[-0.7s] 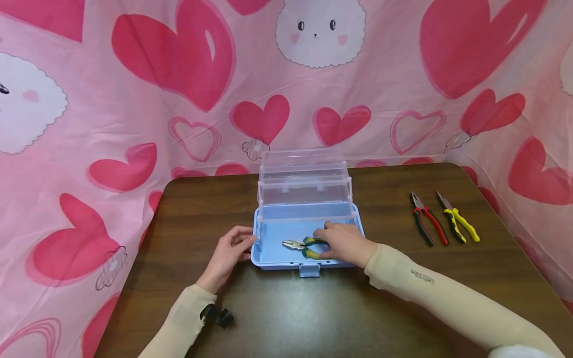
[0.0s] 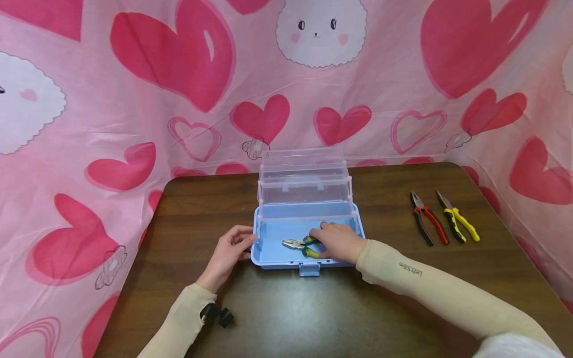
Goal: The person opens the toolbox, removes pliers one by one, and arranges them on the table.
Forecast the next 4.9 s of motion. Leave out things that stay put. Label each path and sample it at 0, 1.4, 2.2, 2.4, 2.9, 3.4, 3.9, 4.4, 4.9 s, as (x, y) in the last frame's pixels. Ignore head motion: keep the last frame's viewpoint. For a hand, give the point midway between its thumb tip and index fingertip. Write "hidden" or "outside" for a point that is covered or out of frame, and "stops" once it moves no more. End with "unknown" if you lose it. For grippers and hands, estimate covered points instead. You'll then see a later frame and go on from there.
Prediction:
green and yellow pliers: (308, 246) (310, 243) (326, 229) (339, 224) (372, 215) (391, 213) stops
right hand: (314, 251) (318, 250) (336, 239) (348, 234) (376, 222) (398, 221) stops

